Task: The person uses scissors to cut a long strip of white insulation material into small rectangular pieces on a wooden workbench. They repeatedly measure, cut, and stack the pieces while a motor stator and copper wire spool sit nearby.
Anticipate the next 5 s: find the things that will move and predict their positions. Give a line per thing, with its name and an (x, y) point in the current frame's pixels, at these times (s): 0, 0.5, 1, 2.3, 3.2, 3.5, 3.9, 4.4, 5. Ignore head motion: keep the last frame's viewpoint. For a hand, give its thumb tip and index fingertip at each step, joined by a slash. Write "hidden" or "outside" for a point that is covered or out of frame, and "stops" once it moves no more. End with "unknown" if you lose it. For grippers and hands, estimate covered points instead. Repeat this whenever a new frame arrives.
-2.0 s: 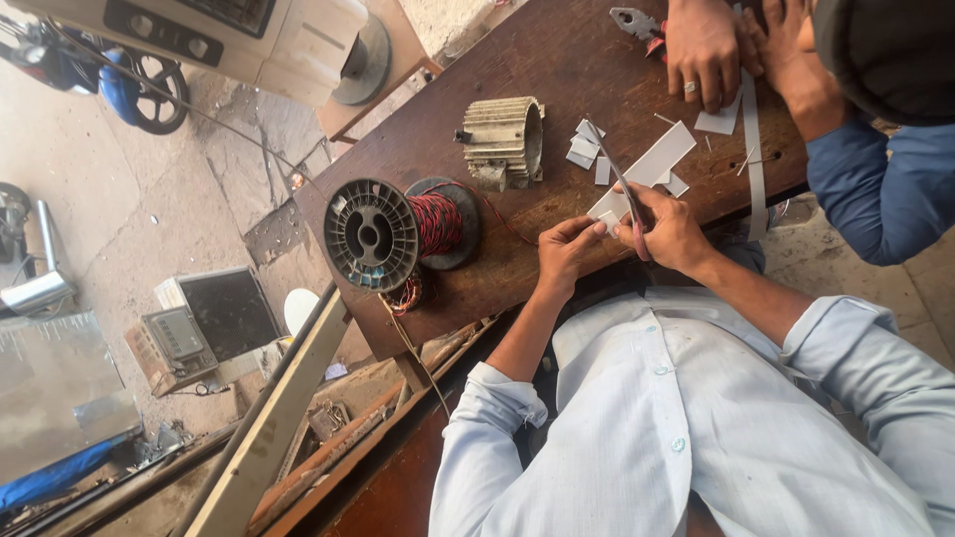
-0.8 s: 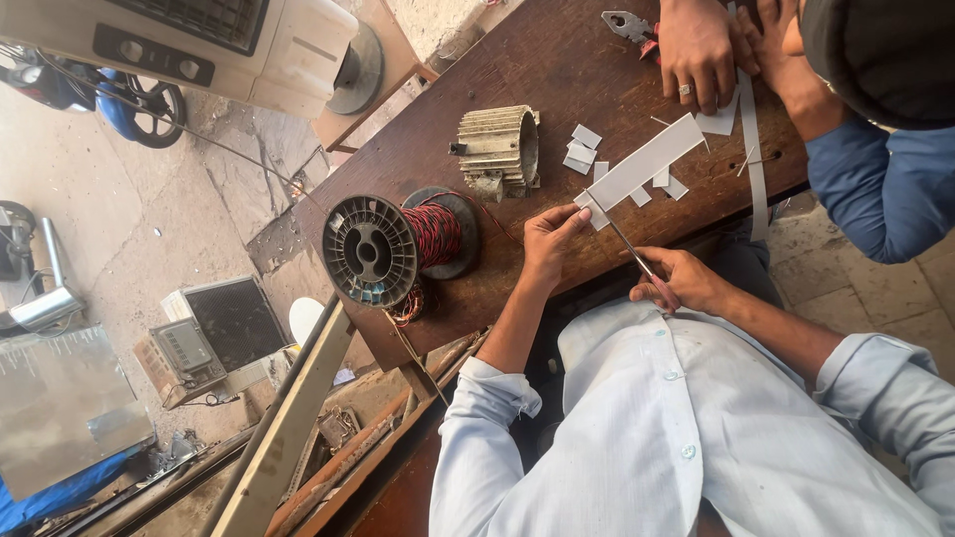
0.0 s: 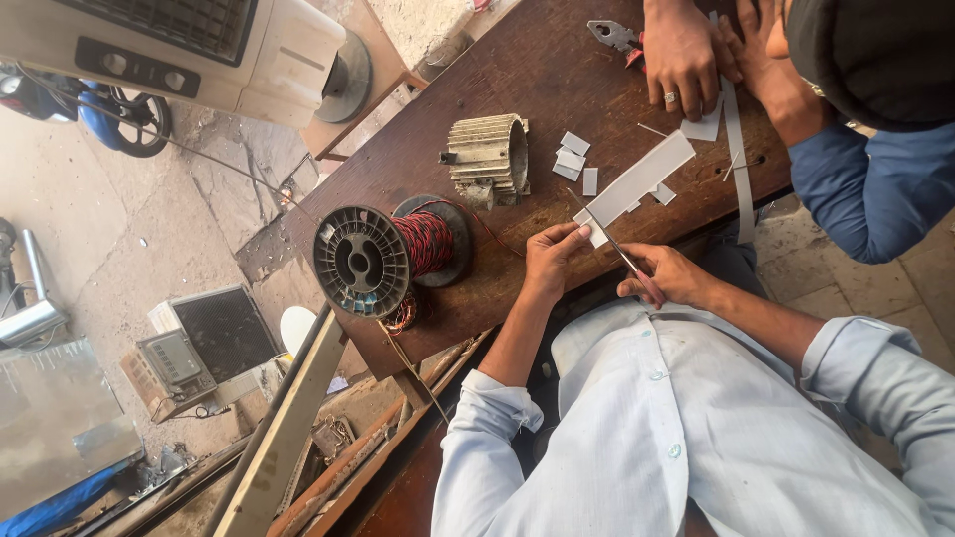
scissors with reddish handles: (622, 255) (662, 197) (672, 203) (649, 262) (627, 250) (630, 248) (625, 241) (683, 193) (676, 196)
wide white insulation strip: (636, 180) (637, 168) (635, 167) (621, 165) (629, 163) (638, 170) (645, 163) (637, 163) (638, 178)
small white insulation template piece: (595, 234) (629, 226) (640, 232) (583, 210) (589, 209) (598, 215) (601, 220) (647, 223) (641, 216)
left hand: (585, 231)/(587, 228) (590, 209)/(574, 199) (605, 203)/(591, 193) (571, 208)/(574, 199) (578, 208)/(580, 202) (587, 213)/(590, 208) (592, 221)/(595, 218) (602, 195)/(577, 169) (602, 187)/(604, 185)
right hand: (618, 294)/(610, 248) (637, 239)/(640, 203) (644, 240)/(651, 201) (648, 312)/(637, 265) (623, 297)/(614, 246) (624, 289)/(616, 240) (621, 282)/(610, 237) (655, 231)/(662, 193) (648, 229)/(659, 183)

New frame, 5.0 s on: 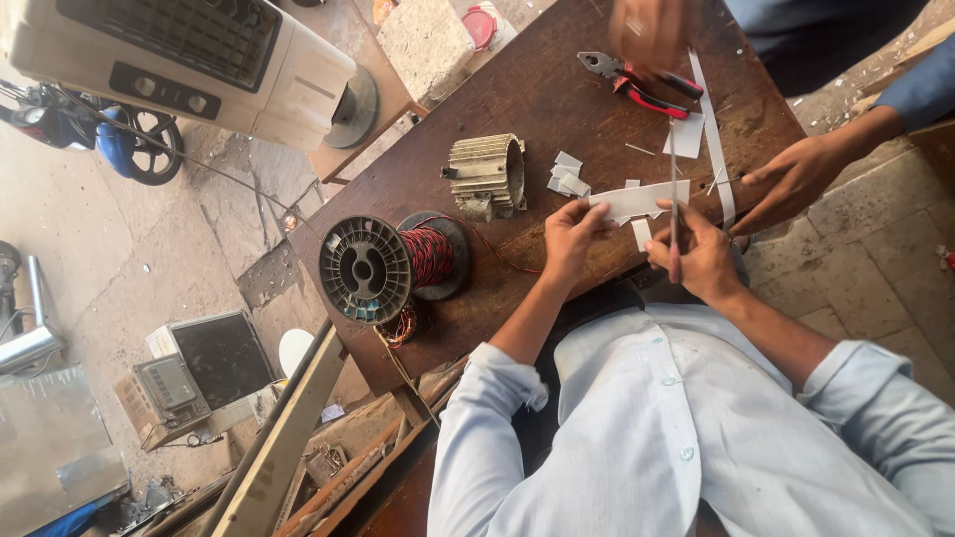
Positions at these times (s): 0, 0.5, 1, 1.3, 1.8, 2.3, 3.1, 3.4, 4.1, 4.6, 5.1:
scissors with reddish handles: (675, 216) (638, 199) (654, 258) (656, 273) (629, 259) (622, 256) (632, 258) (641, 203) (688, 202) (696, 210) (676, 210)
wide white insulation strip: (639, 200) (637, 196) (616, 183) (617, 174) (617, 177) (612, 177) (632, 185) (650, 156) (634, 155) (643, 176) (659, 217)
small white insulation template piece: (642, 234) (611, 227) (586, 221) (587, 212) (584, 216) (581, 216) (599, 227) (616, 238) (653, 235) (657, 238) (649, 238)
left hand: (605, 207)/(607, 206) (594, 233)/(597, 223) (574, 218)/(576, 211) (573, 209)/(575, 203) (572, 213)/(575, 207) (570, 212)/(573, 206) (588, 224)/(591, 222) (600, 238)/(599, 237) (618, 185)/(597, 160) (620, 172)/(616, 171) (627, 237)/(629, 232)
right hand: (649, 246)/(658, 204) (617, 238)/(624, 192) (644, 303)/(645, 248) (650, 322)/(644, 270) (626, 301)/(614, 253) (621, 302)/(609, 256) (619, 286)/(609, 241) (625, 242)/(622, 209) (661, 241)/(669, 204) (662, 246)/(674, 202) (659, 246)/(656, 199)

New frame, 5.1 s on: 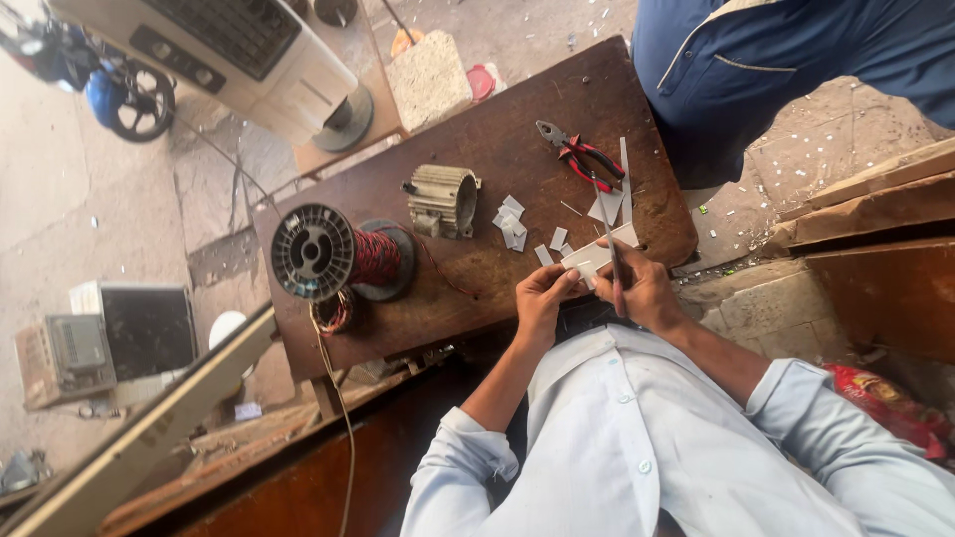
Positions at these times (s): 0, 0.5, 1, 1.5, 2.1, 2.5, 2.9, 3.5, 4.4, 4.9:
scissors with reddish handles: (612, 251) (609, 248) (588, 248) (586, 291) (573, 271) (564, 271) (565, 273) (588, 256) (629, 278) (591, 248)
wide white insulation strip: (597, 254) (592, 245) (573, 238) (549, 196) (574, 204) (566, 205) (574, 219) (579, 220) (585, 214) (558, 233)
small white insulation template piece: (588, 274) (580, 272) (551, 261) (528, 225) (549, 234) (542, 232) (547, 251) (561, 285) (600, 288) (563, 266)
left hand: (570, 273)/(573, 270) (569, 272)/(571, 265) (540, 257)/(544, 252) (517, 215)/(521, 212) (537, 226)/(542, 221) (529, 227)/(534, 223) (535, 240)/(538, 236) (552, 279)/(552, 280) (572, 224)/(566, 215) (545, 250)/(546, 248)
right hand: (593, 279)/(597, 237) (588, 274)/(590, 232) (556, 280)/(576, 238) (567, 330)/(577, 284) (558, 311)/(562, 272) (552, 315)/(554, 273) (550, 313)/(551, 270) (566, 291)/(572, 262) (602, 295)/(616, 263) (566, 275)/(579, 236)

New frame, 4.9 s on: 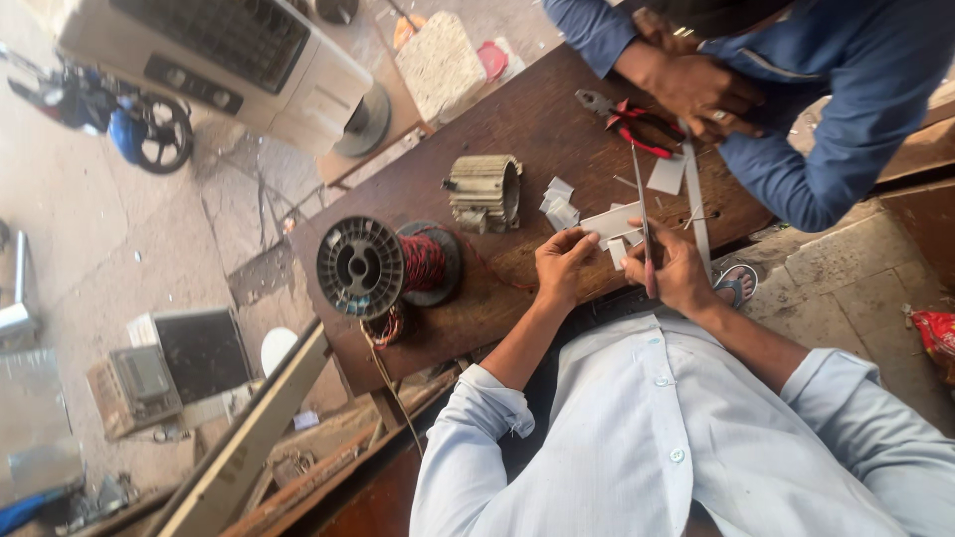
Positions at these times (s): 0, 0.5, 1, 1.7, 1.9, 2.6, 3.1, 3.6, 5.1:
scissors with reddish handles: (646, 231) (615, 222) (683, 202) (645, 230) (637, 258) (615, 267) (606, 267) (604, 270) (661, 235)
wide white insulation strip: (612, 222) (601, 230) (574, 216) (569, 209) (562, 199) (578, 204) (579, 207) (583, 204) (599, 216)
small white insulation template piece: (618, 254) (596, 254) (568, 243) (565, 233) (560, 225) (571, 231) (572, 233) (569, 234) (631, 268)
left hand: (591, 236)/(592, 234) (588, 251)/(589, 244) (555, 239)/(555, 233) (551, 230)/(551, 225) (545, 224)/(546, 216) (558, 226)/(559, 220) (560, 230)/(560, 224) (559, 232)/(559, 226) (611, 229)/(579, 200)
right hand: (624, 264)/(631, 220) (601, 258)/(606, 213) (715, 240)/(648, 211) (637, 284)/(627, 241) (628, 300)/(626, 265) (610, 316)/(603, 269) (602, 316)/(595, 271) (602, 317)/(597, 272) (637, 272)/(643, 241)

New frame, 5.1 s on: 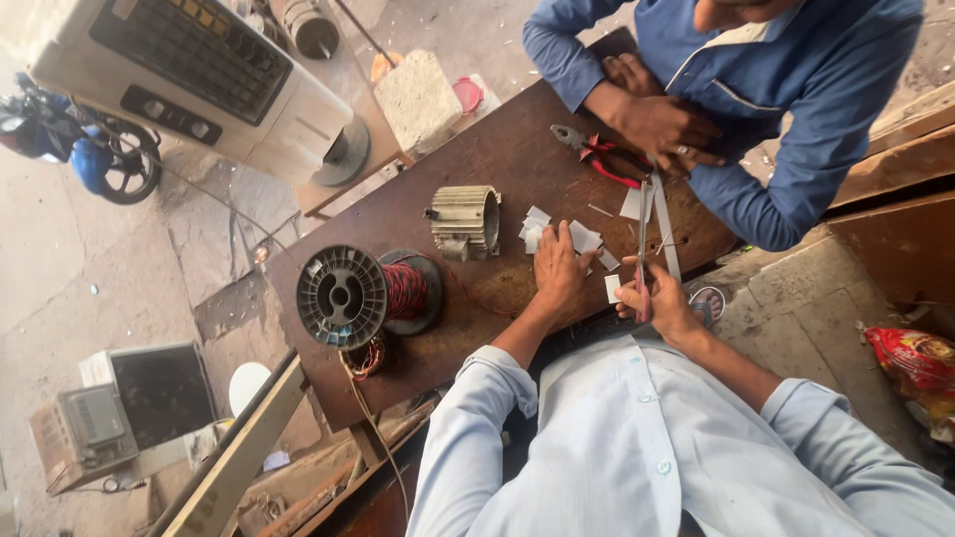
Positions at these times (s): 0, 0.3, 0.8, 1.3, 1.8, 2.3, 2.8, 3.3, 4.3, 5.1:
scissors with reddish handles: (642, 257) (641, 257) (632, 246) (634, 247) (619, 257) (606, 241) (625, 300) (601, 288) (606, 283) (660, 248)
wide white insulation strip: (583, 237) (588, 236) (565, 261) (583, 270) (596, 258) (590, 250) (563, 236) (576, 230) (597, 243) (608, 225)
small white insulation template piece: (613, 288) (614, 287) (603, 277) (605, 270) (597, 276) (585, 273) (563, 258) (572, 253) (586, 266) (629, 282)
left hand: (594, 251)/(564, 222) (589, 245)/(573, 229) (566, 267)/(552, 246) (580, 278)/(579, 262) (579, 269)/(579, 262) (579, 268)/(579, 260) (552, 250)/(552, 243) (559, 246)/(560, 240) (574, 262)/(577, 258) (602, 242)/(590, 218)
right hand: (620, 292)/(625, 262) (618, 292)/(623, 260) (611, 283)/(612, 245) (608, 278)/(615, 238) (605, 286)/(611, 245) (592, 275)/(599, 232) (615, 337)/(606, 288) (594, 332)/(583, 281) (598, 326)/(591, 278) (632, 285)/(640, 253)

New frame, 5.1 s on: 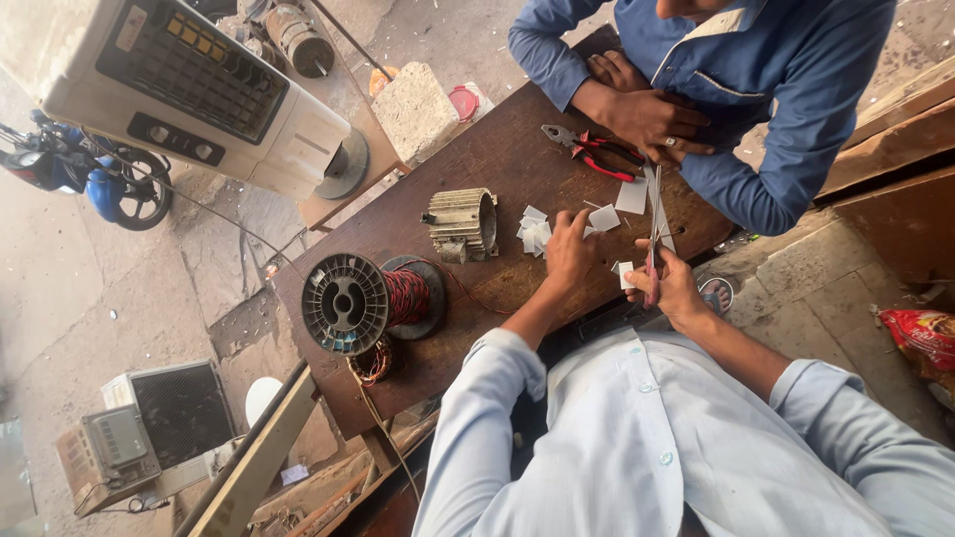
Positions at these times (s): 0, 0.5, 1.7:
scissors with reddish handles: (655, 239) (660, 239) (680, 240)
wide white insulation strip: (603, 219) (610, 209) (617, 204)
small white insulation template piece: (627, 274) (631, 274) (651, 273)
left hand: (597, 237)/(584, 214) (605, 227)/(595, 221) (615, 214)/(604, 189)
right hand: (629, 277)/(636, 245) (635, 276)/(642, 241) (654, 277)/(664, 240)

